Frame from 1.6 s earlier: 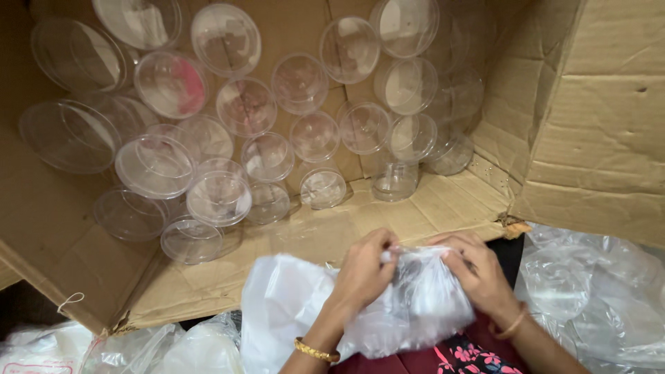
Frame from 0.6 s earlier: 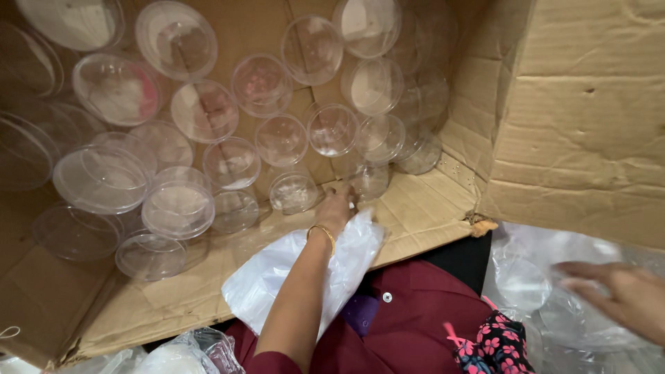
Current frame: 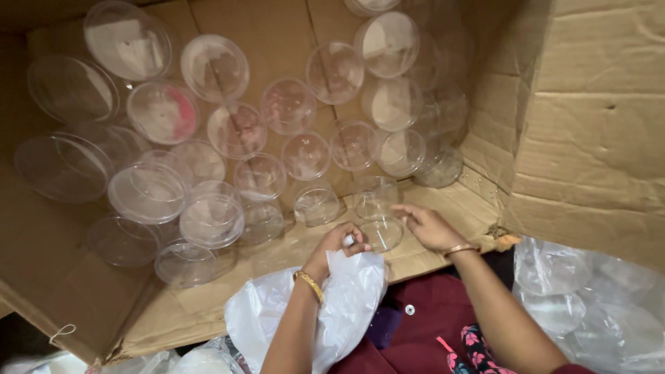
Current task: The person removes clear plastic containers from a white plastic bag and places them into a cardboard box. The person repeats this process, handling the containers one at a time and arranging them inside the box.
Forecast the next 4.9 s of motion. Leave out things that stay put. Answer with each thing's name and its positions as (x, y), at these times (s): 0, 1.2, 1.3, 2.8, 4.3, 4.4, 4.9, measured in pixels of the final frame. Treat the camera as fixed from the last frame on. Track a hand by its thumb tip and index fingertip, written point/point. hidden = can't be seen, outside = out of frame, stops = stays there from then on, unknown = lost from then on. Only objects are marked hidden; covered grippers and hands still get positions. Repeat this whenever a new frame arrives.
clear round plastic container: (376, 197) (379, 201) (380, 198) (235, 236) hidden hidden hidden
clear round plastic container: (380, 233) (380, 233) (380, 233) (380, 233) (368, 218) stops
left hand: (363, 245)/(358, 243) (367, 260)/(363, 255) (366, 260)/(362, 254) (360, 248)/(362, 225) (358, 237)/(350, 232) stops
right hand: (406, 220)/(394, 208) (376, 199)/(393, 180) (383, 191)/(392, 184) (264, 277)/(269, 210) (392, 210)/(391, 186) (394, 210)/(392, 186) (395, 202)/(388, 192)

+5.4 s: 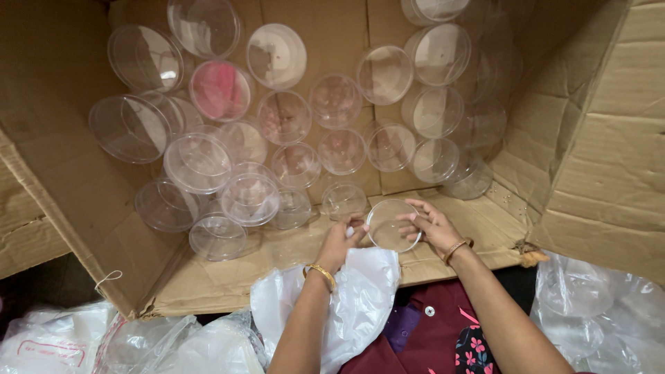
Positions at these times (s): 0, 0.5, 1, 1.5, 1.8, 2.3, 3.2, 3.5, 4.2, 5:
bunch of white plastic bags: (330, 305) (332, 306) (309, 293) (244, 281) (258, 294) (275, 290) (333, 263) (382, 258) outside outside
clear round plastic container: (394, 224) (392, 223) (400, 228) (400, 222) (407, 216) (415, 209) (436, 196) (408, 165) (449, 176) (424, 196)
left hand: (367, 230)/(361, 218) (370, 231)/(374, 221) (303, 215)/(304, 205) (188, 218)/(177, 218) (232, 217)/(228, 210) (237, 212)/(238, 205) (275, 205)/(263, 195) (368, 190)/(355, 175) outside (242, 341)/(240, 311)
right hand: (412, 216)/(407, 203) (417, 220)/(394, 205) (420, 215)/(384, 204) (419, 213)/(392, 200) (424, 203)/(401, 193) (435, 193)/(412, 188) (465, 172)/(431, 174) (426, 158)/(404, 140) (493, 168)/(442, 155) (459, 182)/(427, 169)

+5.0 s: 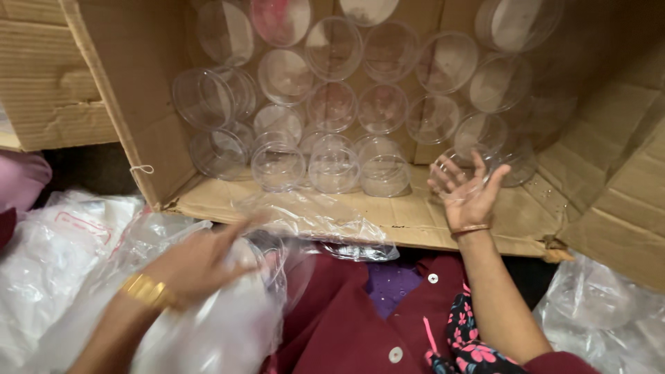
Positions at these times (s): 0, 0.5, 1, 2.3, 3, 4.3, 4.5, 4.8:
bunch of white plastic bags: (208, 327) (275, 253) (284, 256) (284, 258) (294, 252) (297, 256) (301, 253) (260, 261)
clear round plastic container: (460, 177) (405, 187) (401, 195) (391, 197) (412, 184) (402, 183) stops
clear plastic bag: hidden hidden hidden hidden hidden (368, 239) (362, 251) (376, 262)
left hand: (257, 262)/(258, 238) (368, 171)/(357, 170) (375, 191)/(379, 171) (376, 195)/(380, 174) (353, 166)/(347, 154) (377, 190)/(373, 205) (348, 175)/(350, 188) (360, 210)/(356, 212)
right hand: (504, 169)/(471, 151) (407, 210)/(430, 163) (402, 215)/(428, 156) (390, 226)/(405, 171) (385, 221)/(421, 175) (410, 193)/(403, 192) (428, 215)/(416, 232) (449, 216)/(443, 213)

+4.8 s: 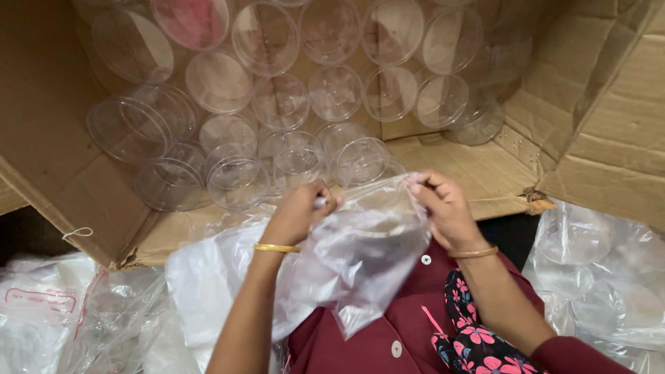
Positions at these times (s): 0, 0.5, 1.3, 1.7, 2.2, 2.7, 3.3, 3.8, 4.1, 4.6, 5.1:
bunch of white plastic bags: (239, 280) (246, 270) (247, 270) (248, 281) (255, 276) (255, 248) (292, 239) (292, 243) (284, 246) (255, 269) (278, 256)
clear round plastic container: (366, 166) (393, 166) (384, 181) (360, 201) (365, 200) (362, 281) hidden hidden hidden hidden hidden
clear plastic bag: (359, 249) (373, 233) (377, 232) (360, 261) (366, 211) (359, 251) hidden hidden hidden hidden hidden
clear round plastic container: (341, 148) (341, 148) (341, 148) (341, 148) (341, 148) (341, 148) (341, 148) (341, 148) (341, 148) (341, 148) (357, 157)
clear plastic bag: hidden hidden hidden hidden hidden hidden hidden (347, 210) (342, 212) (347, 243) (362, 219)
left hand: (331, 201)/(327, 204) (340, 192)/(349, 178) (344, 202)/(346, 193) (318, 194)/(323, 180) (323, 203)/(324, 200) (353, 155)/(346, 156) (337, 165)/(340, 168) (337, 160)/(327, 167) (333, 163)/(338, 161) (315, 181)/(315, 192) (329, 188)/(323, 184)
right hand: (419, 186)/(413, 185) (420, 175)/(417, 169) (423, 187)/(413, 161) (403, 207)/(390, 180) (380, 184)/(372, 178) (362, 224)/(345, 234) (511, 194)/(508, 179) (363, 179)/(360, 180) (366, 174)/(363, 169) (421, 190)/(413, 206) (385, 155)/(369, 131)

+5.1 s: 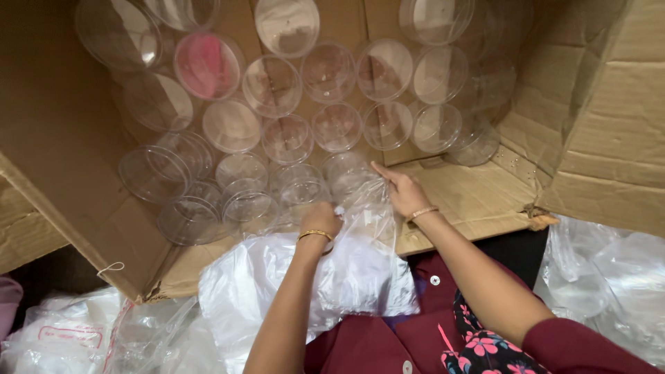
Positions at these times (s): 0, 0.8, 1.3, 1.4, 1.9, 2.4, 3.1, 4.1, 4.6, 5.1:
bunch of white plastic bags: (291, 286) (283, 283) (280, 292) (280, 289) (296, 279) (305, 270) (295, 285) (285, 293) (289, 313) (290, 293)
clear round plastic container: (359, 187) (369, 214) (379, 212) (378, 214) (417, 301) hidden hidden hidden hidden hidden
clear plastic bag: (372, 244) (376, 255) (380, 219) (384, 225) (418, 283) hidden hidden hidden hidden hidden
clear round plastic container: (303, 190) (303, 190) (303, 190) (303, 190) (303, 190) (303, 190) (303, 190) (310, 193) (323, 233) (331, 219)
clear plastic bag: hidden hidden hidden hidden hidden hidden (343, 241) (331, 252) (333, 286) (327, 239)
left hand: (338, 216)/(331, 213) (332, 205)/(336, 210) (340, 211)/(337, 204) (343, 202)/(341, 199) (348, 194)/(341, 177) (332, 196)/(338, 195) (330, 198)/(333, 205) (295, 218)/(290, 219) (290, 230)/(292, 217) (301, 212)/(305, 216)
right hand: (390, 182)/(373, 160) (389, 192)/(384, 196) (391, 185)/(374, 189) (395, 181)/(368, 193) (441, 249)/(445, 268) (529, 208)/(525, 197) (363, 199)/(358, 198) (344, 185)/(337, 182) (371, 227)/(353, 213) (349, 189)/(341, 188)

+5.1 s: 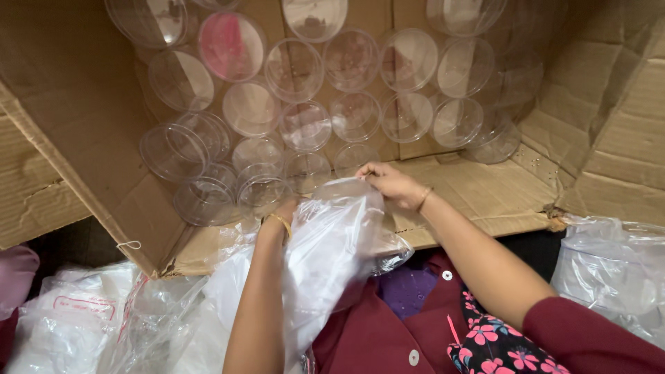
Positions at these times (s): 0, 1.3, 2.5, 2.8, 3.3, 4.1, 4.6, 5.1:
bunch of white plastic bags: (296, 280) (304, 268) (300, 284) (300, 287) (298, 279) (311, 279) (293, 260) (331, 294)
clear round plastic container: (345, 208) (616, 291) hidden hidden hidden hidden hidden hidden
clear plastic bag: (338, 229) (599, 276) (556, 279) (556, 279) (556, 279) (556, 279) (556, 279) hidden
clear round plastic container: (265, 195) (265, 195) (265, 195) (265, 195) (268, 197) (316, 201) (326, 186) (357, 227)
clear plastic bag: hidden hidden (336, 237) (326, 260) (302, 248) (331, 263) (330, 171) (349, 227)
left hand: (311, 201)/(314, 205) (322, 187)/(322, 170) (322, 189)/(325, 204) (275, 197)/(280, 208) (249, 215)/(240, 220) (289, 199)/(287, 195) (303, 213)/(300, 207) (333, 170)/(330, 169)
right hand: (361, 181)/(353, 179) (541, 248)/(539, 244) (351, 182)/(346, 183) (364, 196)/(363, 209) (300, 176)/(296, 177) (350, 197)/(334, 185) (338, 192)/(335, 183) (358, 178)/(337, 193)

